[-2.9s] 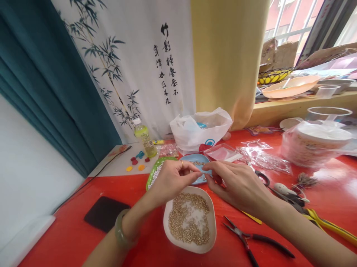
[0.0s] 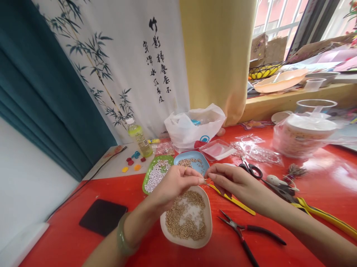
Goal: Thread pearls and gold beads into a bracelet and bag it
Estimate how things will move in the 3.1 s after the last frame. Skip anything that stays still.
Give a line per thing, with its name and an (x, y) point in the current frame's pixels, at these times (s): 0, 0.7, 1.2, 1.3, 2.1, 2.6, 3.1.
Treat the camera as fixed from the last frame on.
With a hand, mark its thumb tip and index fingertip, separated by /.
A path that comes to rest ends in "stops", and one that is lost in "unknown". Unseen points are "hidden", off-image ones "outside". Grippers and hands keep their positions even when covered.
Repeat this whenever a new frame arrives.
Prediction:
clear thread strung with beads: (206, 180) (210, 185) stops
left hand: (207, 180)/(203, 182) (209, 184)/(208, 186) (210, 187)/(208, 190) (210, 187)/(208, 191) (210, 186)/(208, 188) stops
right hand: (209, 174)/(209, 183) (219, 187)/(206, 182) (215, 188)/(214, 194) (215, 189)/(214, 194) (216, 186)/(216, 194) (216, 179)/(213, 188) (236, 204)/(232, 197)

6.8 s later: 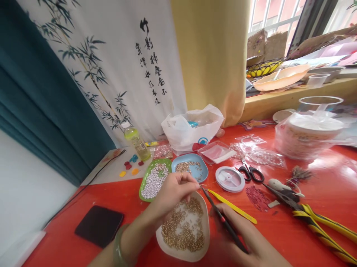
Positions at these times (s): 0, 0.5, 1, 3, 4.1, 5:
black-handled pliers: (222, 218) (212, 256) outside stops
yellow and black long-nose pliers: (303, 212) (303, 212) (303, 212) (323, 240) hidden (233, 207)
clear thread strung with beads: (201, 185) (196, 179) (198, 181) (212, 184) (211, 194) (208, 199)
left hand: (200, 185)/(198, 188) (194, 176)/(193, 182) (195, 181)/(195, 181) (214, 185)/(209, 191) (212, 195)/(212, 198) (209, 200)/(207, 204)

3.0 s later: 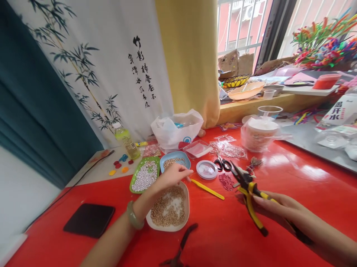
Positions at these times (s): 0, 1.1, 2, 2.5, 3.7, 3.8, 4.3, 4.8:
yellow and black long-nose pliers: (250, 191) hidden (207, 185) (206, 184) (204, 186) (205, 187) (207, 188) (209, 190)
clear thread strung with beads: (193, 172) (192, 179) (190, 183) (189, 184) (185, 184) (186, 188) (196, 179) (191, 168)
left hand: (193, 172)/(191, 178) (192, 179)/(192, 182) (190, 183)/(189, 187) (190, 184)/(189, 188) (185, 187)/(185, 188) (187, 189)/(187, 188) (196, 179)/(198, 182) (192, 168)/(190, 170)

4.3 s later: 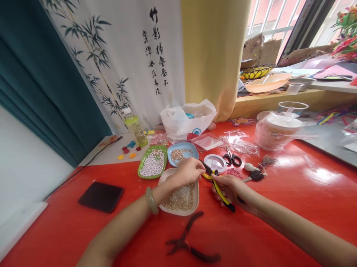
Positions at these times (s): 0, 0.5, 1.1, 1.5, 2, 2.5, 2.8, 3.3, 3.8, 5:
yellow and black long-nose pliers: (217, 180) (220, 183) (233, 189) (222, 188) stops
clear thread strung with beads: (205, 171) (201, 160) (177, 140) (179, 141) (179, 152) (187, 146) (196, 139) (219, 123) (208, 128) (187, 160)
white pearl bead: hidden hidden hidden hidden hidden hidden hidden hidden (170, 150) (179, 150)
left hand: (205, 171)/(206, 174) (203, 160)/(200, 162) (176, 138)/(174, 140) (178, 141)/(176, 143) (182, 146)/(182, 148) (160, 153)/(161, 153) (154, 165)/(157, 163) (160, 170)/(162, 166) (170, 152)/(171, 151) (176, 153)/(177, 149)
right hand: (210, 175)/(212, 185) (217, 176)/(222, 186) (237, 203)/(234, 196) (211, 180)/(213, 179) (177, 155)/(177, 157) (187, 145)/(189, 149) (197, 141)/(197, 142) (220, 126)/(219, 125) (210, 128)/(210, 130) (189, 160)/(190, 168)

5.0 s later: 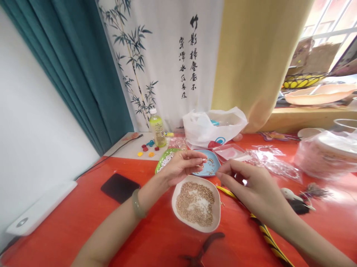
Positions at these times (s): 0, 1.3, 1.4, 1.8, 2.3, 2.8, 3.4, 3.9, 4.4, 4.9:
clear thread strung with beads: (217, 173) (212, 169) (214, 165) (218, 159) (220, 159) (219, 159) (219, 159) (218, 162) (215, 165) (208, 175)
white pearl bead: (206, 159) (210, 168) (213, 163) (220, 156) (222, 156) (221, 156) (221, 157) (220, 159) (216, 163) (209, 174)
left hand: (203, 161)/(204, 157) (208, 168)/(209, 152) (205, 164)/(205, 149) (201, 187)/(204, 187) (203, 195)/(204, 195) (202, 191)/(202, 192) (193, 192)/(196, 191) (194, 192)/(195, 194) (201, 161)/(199, 159) (202, 160)/(200, 158)
right hand: (220, 173)/(220, 182) (215, 169)/(215, 176) (215, 166)/(216, 172) (218, 158)/(220, 166) (220, 159)/(221, 165) (221, 159)/(221, 166) (219, 160)/(220, 167) (218, 162)/(220, 169) (215, 166)/(215, 173) (208, 176)/(210, 184)

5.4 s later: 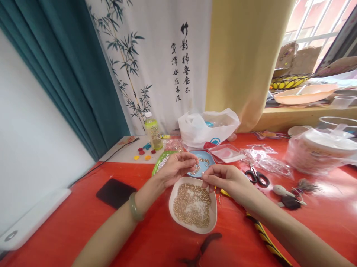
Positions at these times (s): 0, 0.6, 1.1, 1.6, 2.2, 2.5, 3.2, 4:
clear thread strung with beads: (202, 176) (202, 176) (202, 176) (204, 171) (209, 162) (210, 162) (220, 153) (224, 152)
white pearl bead: (203, 174) (202, 174) (203, 174) (205, 169) (210, 160) (211, 160) (222, 150) (226, 149)
left hand: (197, 162)/(195, 159) (196, 162)/(196, 160) (197, 163)/(196, 160) (196, 157)/(197, 151) (185, 163)/(188, 164) (185, 165)/(189, 167) (169, 156)/(173, 157) (202, 170)/(201, 168)
right hand: (202, 176)/(205, 183) (201, 176)/(204, 183) (201, 175)/(204, 183) (203, 172)/(205, 178) (209, 163)/(210, 169) (209, 163)/(210, 168) (219, 152)/(220, 157) (223, 151)/(223, 157)

